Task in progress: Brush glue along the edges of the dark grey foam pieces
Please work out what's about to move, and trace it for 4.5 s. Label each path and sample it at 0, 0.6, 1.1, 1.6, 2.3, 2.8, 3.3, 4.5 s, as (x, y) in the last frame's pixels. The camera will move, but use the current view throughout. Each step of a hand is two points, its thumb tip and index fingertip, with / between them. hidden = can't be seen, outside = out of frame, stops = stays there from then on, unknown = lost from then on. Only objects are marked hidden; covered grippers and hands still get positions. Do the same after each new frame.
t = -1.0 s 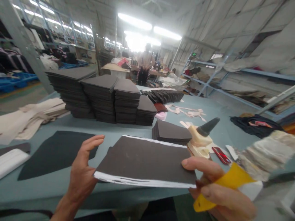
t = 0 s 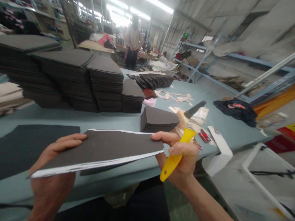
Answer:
yellow-handled glue brush: (184, 142) (155, 139) (149, 141) (149, 144) (147, 147) stops
dark grey foam piece: (105, 149) (112, 137) (115, 144) (116, 149) (115, 150) stops
left hand: (82, 150)/(81, 144) (84, 142)/(79, 136) (88, 147)/(87, 146) (90, 154)/(90, 151) (93, 156)/(94, 152) (95, 154)/(94, 152) (96, 153)/(93, 152) (98, 157)/(97, 155)
right hand: (157, 148)/(170, 157) (139, 142)/(148, 141) (136, 146)/(145, 145) (137, 150)/(144, 149) (137, 151)/(145, 150) (137, 150)/(145, 149) (137, 150)/(144, 150) (137, 151)/(144, 151)

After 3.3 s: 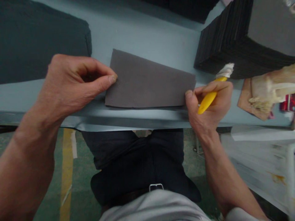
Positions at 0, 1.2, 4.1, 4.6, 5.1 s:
yellow-handled glue brush: (215, 90) (216, 89) (217, 103) (217, 102) (226, 99)
left hand: (118, 78)/(111, 76) (121, 86)/(118, 83) unknown
right hand: (186, 91)/(201, 94) (186, 93)/(201, 95) (190, 106)/(194, 113) (189, 106)/(194, 111) (186, 105)/(195, 111)

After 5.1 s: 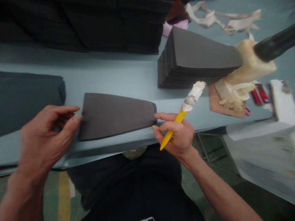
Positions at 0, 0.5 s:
yellow-handled glue brush: (182, 115) (138, 100)
right hand: (153, 125)/(159, 131) (126, 115)/(121, 112)

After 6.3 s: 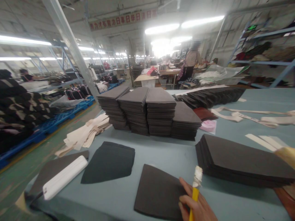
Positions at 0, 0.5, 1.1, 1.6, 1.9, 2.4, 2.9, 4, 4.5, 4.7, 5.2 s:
yellow-handled glue brush: (195, 195) (197, 196) (201, 198) (203, 201) (192, 205) (155, 183) (149, 175) (203, 190) (216, 196) (218, 199) (220, 198)
thin dark fabric piece: (110, 162) (110, 162) (110, 162) (115, 161) (113, 169) (121, 188) (112, 196) (157, 214) (169, 206) (168, 203) (166, 198)
right hand: (184, 199)/(182, 201) (184, 204)/(182, 206) (182, 203)/(185, 205) (183, 203)/(187, 209) (171, 204)/(175, 208) (144, 182)/(147, 184) (138, 178)/(138, 183) (184, 188)/(189, 193) (198, 200)/(205, 205) (199, 200)/(206, 206) (200, 201)/(209, 204)

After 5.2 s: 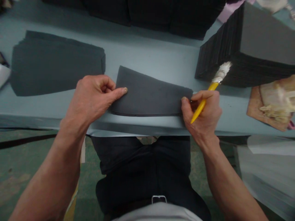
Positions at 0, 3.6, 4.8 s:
yellow-handled glue brush: (210, 92) outside outside
thin dark fabric piece: (150, 95) (228, 78) hidden
right hand: (183, 100)/(193, 100) outside unknown

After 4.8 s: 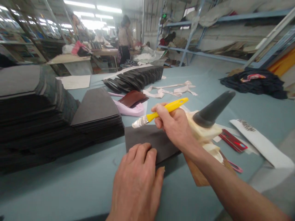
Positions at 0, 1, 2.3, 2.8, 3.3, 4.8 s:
yellow-handled glue brush: (160, 112) (142, 112) (169, 107) (185, 106) (218, 99) (197, 148)
right hand: (152, 102)/(152, 116) (134, 104)/(139, 119) (160, 104)/(162, 115) (176, 105)/(181, 116) (196, 99)/(210, 113) (176, 139)/(181, 152)

